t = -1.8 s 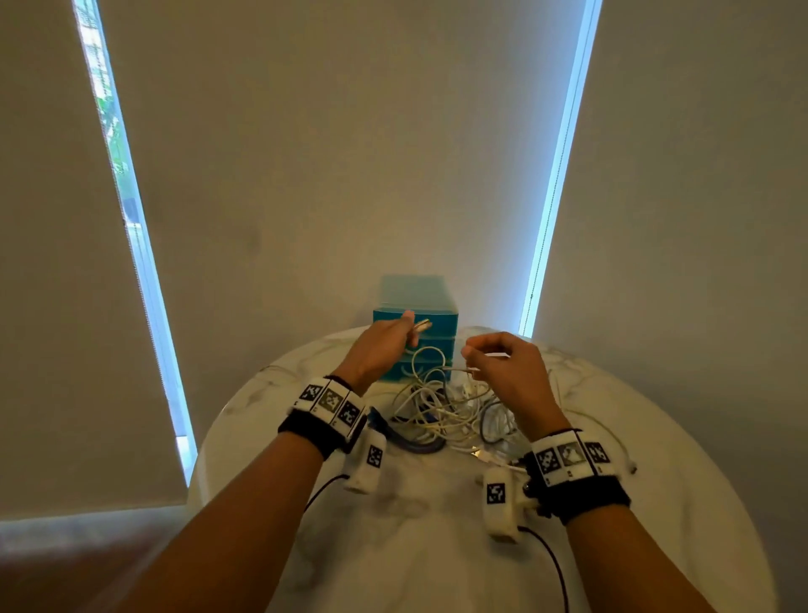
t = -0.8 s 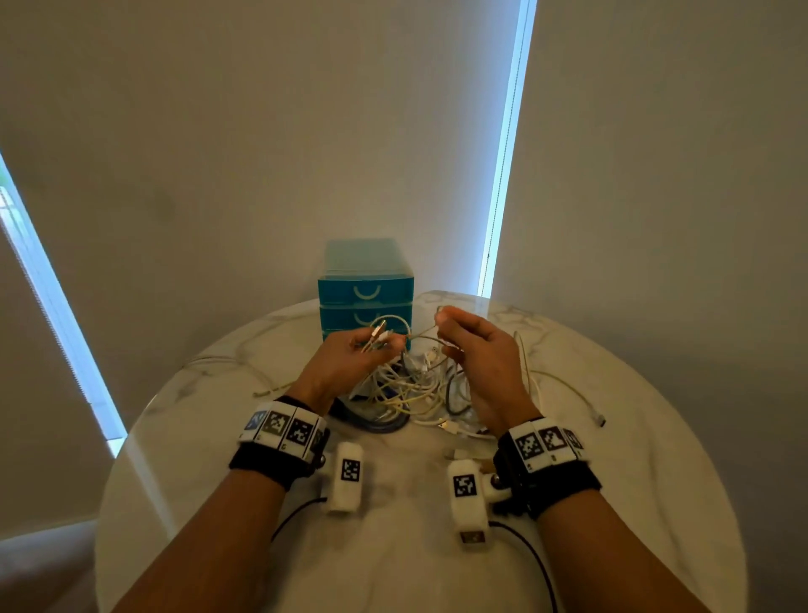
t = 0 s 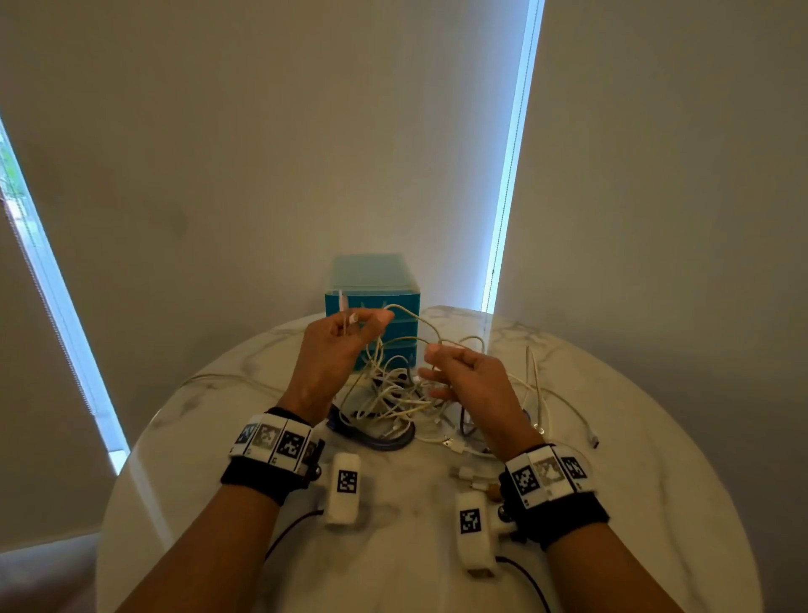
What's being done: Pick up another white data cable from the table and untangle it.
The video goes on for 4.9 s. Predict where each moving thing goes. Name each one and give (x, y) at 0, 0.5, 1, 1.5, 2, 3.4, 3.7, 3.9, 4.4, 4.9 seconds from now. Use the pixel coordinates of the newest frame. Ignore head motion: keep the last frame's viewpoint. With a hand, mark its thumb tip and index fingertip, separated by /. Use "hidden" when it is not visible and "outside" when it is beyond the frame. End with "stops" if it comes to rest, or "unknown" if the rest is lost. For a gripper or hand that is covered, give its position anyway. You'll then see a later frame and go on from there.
bunch of white data cables: (401, 331) (409, 330) (385, 340) (402, 337) (423, 349) (416, 338) (417, 343) (433, 346) (405, 332) (404, 328)
left hand: (383, 312)/(384, 316) (363, 306)/(374, 303) (350, 296)/(355, 291) (376, 309)/(367, 301) (416, 354)/(421, 350) (403, 345)/(397, 335) (390, 352)/(387, 321) (430, 349)/(426, 333) (393, 310)/(396, 322) (393, 312)/(404, 327)
right hand: (432, 348)/(430, 348) (494, 336)/(489, 349) (428, 393)/(419, 389) (456, 350)/(464, 337) (468, 328)/(478, 325) (455, 335)/(460, 324) (516, 322)/(509, 317) (500, 319)/(484, 313) (424, 366)/(417, 366) (519, 322)/(477, 336)

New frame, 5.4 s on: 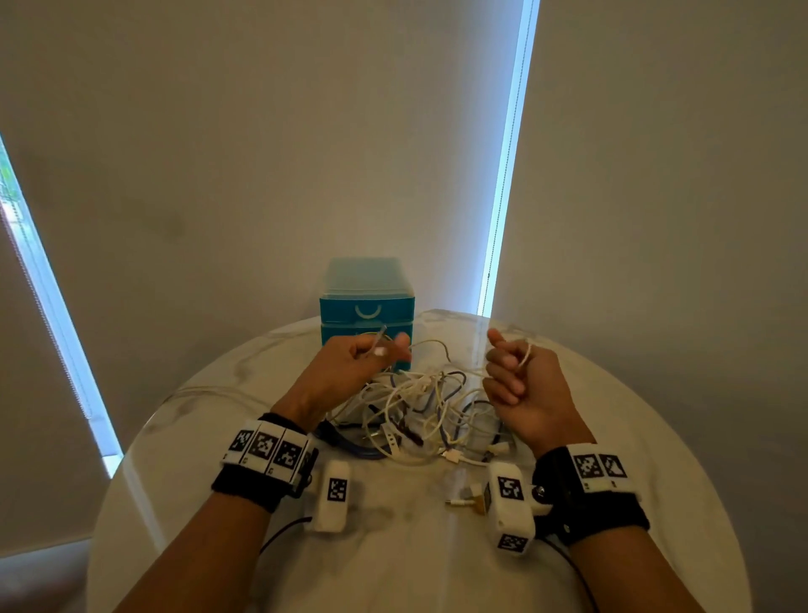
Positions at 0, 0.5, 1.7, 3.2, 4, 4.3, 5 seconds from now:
bunch of white data cables: (427, 344) (405, 309) (418, 325) (404, 339) (397, 325) (375, 301) (381, 347)
left hand: (401, 337)/(409, 353) (359, 311)/(372, 331) (372, 331)/(387, 348) (386, 313)/(391, 319) (365, 308)/(384, 318) (277, 299)/(294, 299) (316, 271)/(350, 304)
right hand: (499, 351)/(492, 336) (499, 317)/(483, 315) (493, 313)/(471, 302) (441, 335)/(428, 339) (427, 341)/(422, 336) (469, 356)/(461, 332) (497, 329)/(496, 315)

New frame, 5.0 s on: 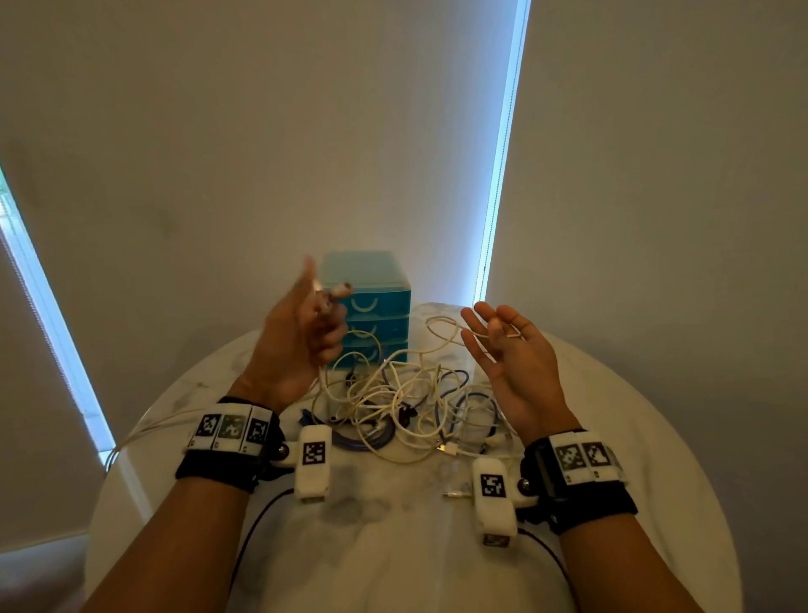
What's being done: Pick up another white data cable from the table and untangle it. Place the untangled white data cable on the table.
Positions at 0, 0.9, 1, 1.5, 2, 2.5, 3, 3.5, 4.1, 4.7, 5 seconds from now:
bunch of white data cables: (379, 341) (378, 320) (373, 318) (317, 302) (284, 291) (384, 350) (386, 356) (383, 371) (382, 373) (340, 334) (301, 325)
left hand: (313, 264)/(348, 298) (348, 286)/(372, 298) (346, 288)/(372, 297) (150, 250)/(200, 279) (251, 279)/(286, 275) (372, 343)/(384, 346) (376, 347)/(391, 352) (384, 350)/(388, 374) (378, 344)/(397, 357) (283, 361)/(277, 390) (203, 338)/(191, 351)
right hand: (496, 322)/(494, 309) (407, 355)/(407, 341) (425, 336)/(424, 325) (449, 196)/(447, 190) (385, 296)/(368, 292) (405, 350)/(405, 334) (408, 350)/(405, 340) (399, 357)/(404, 337) (395, 360)/(399, 354) (430, 313)/(445, 306) (402, 303)/(418, 296)

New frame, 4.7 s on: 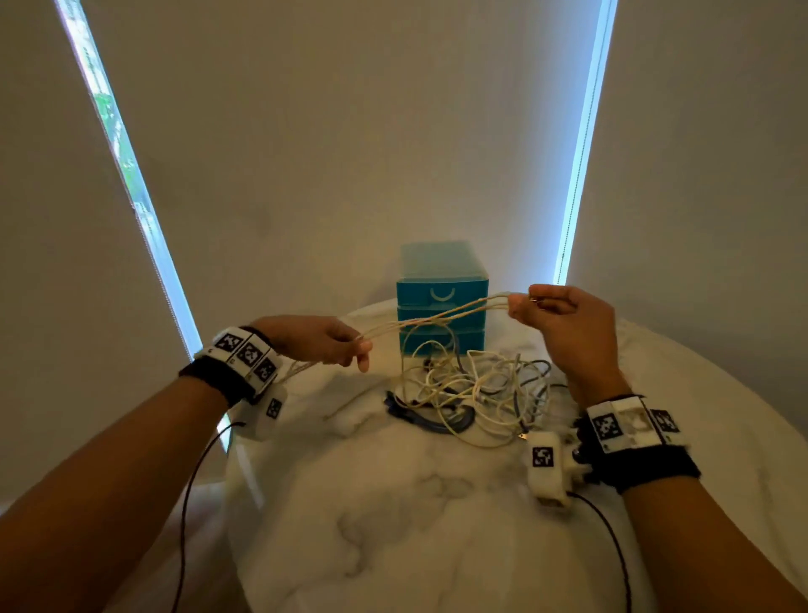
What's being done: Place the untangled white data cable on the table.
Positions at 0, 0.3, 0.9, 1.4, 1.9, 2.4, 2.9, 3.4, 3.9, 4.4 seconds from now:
bunch of white data cables: (423, 321) (387, 312) (397, 330) (447, 335) (468, 327) (474, 334) (474, 326) (481, 324) (467, 315) (490, 350)
left hand: (371, 345)/(366, 371) (302, 323)/(293, 334) (383, 272)/(397, 271) (454, 282)/(455, 311) (475, 298)/(470, 327) (477, 319)/(478, 337) (450, 298)/(454, 306) (488, 300)/(490, 311) (424, 271)/(439, 285) (513, 345)/(498, 368)
right hand: (513, 301)/(528, 294) (484, 291)/(500, 284) (435, 319)/(453, 312) (465, 351)/(499, 355) (518, 322)/(519, 324) (498, 341)/(497, 337) (538, 329)/(540, 327) (514, 333)/(519, 326) (515, 363)/(515, 356) (532, 326)/(537, 321)

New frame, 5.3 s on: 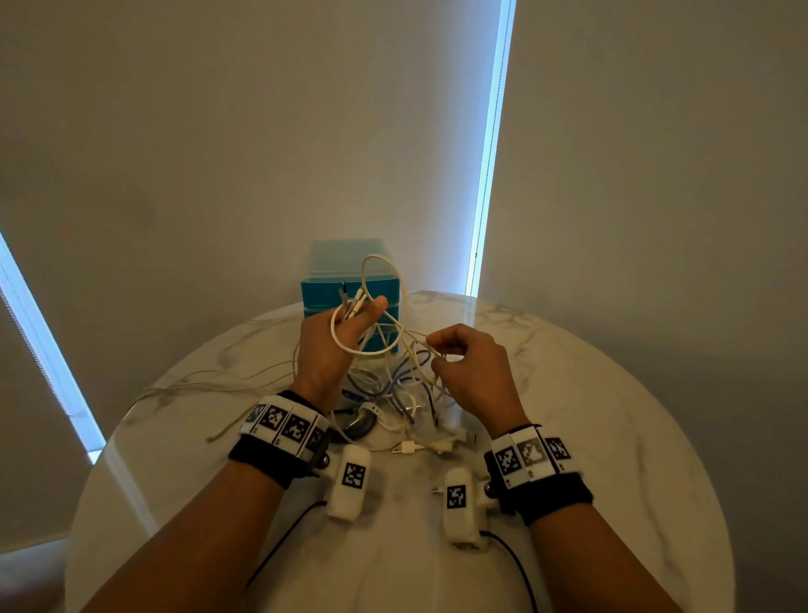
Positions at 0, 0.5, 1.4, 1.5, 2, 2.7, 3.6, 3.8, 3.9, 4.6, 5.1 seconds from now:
bunch of white data cables: (376, 319) (361, 314) (392, 307) (390, 311) (382, 341) (417, 321) (386, 316) (387, 316) (388, 315) (358, 324) (378, 296)
left hand: (380, 303)/(380, 310) (360, 288)/(371, 299) (315, 318)/(315, 329) (317, 329)/(316, 335) (272, 269)/(272, 278) (429, 343)/(422, 324) (382, 297)/(388, 309) (386, 299)/(395, 311) (382, 298)/(391, 311) (319, 279)/(347, 288) (376, 279)/(386, 286)
right hand: (436, 359)/(429, 343) (442, 347)/(430, 330) (517, 313)/(518, 316) (513, 317)/(515, 320) (491, 322)/(497, 324) (445, 309)/(449, 306) (446, 339)/(454, 327) (442, 341)/(442, 332) (434, 342)/(427, 328) (447, 341)/(438, 339) (400, 326)/(415, 306)

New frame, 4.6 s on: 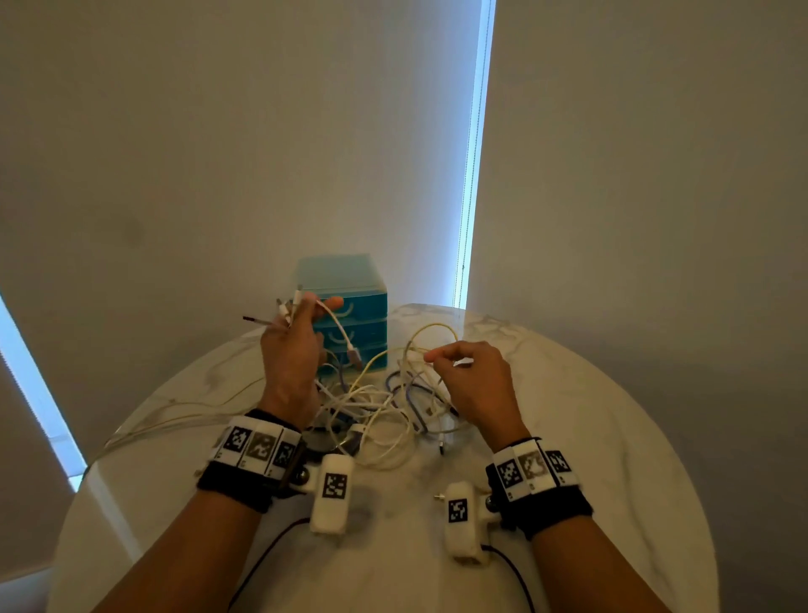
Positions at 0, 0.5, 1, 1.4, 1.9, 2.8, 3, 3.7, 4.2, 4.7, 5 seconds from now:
bunch of white data cables: (347, 341) (367, 314) (400, 337) (366, 315) (396, 325) (363, 322) (372, 328) (405, 329) (364, 330) (363, 343) (374, 331)
left hand: (308, 298)/(336, 307) (365, 298)/(374, 304) (391, 346)/(382, 373) (350, 293)/(365, 310) (389, 332)/(398, 312) (380, 334)/(383, 324) (394, 341)/(397, 333) (375, 345)/(384, 333) (366, 324)/(367, 323) (388, 377)/(385, 339) (349, 348)/(343, 332)
right hand: (435, 356)/(426, 354) (388, 343)/(403, 323) (483, 317)/(478, 301) (398, 353)/(393, 339) (427, 327)/(414, 321) (393, 360)/(413, 336) (382, 356)/(404, 347) (474, 301)/(467, 310) (367, 374)/(386, 363) (389, 346)/(413, 365) (433, 326)/(452, 344)

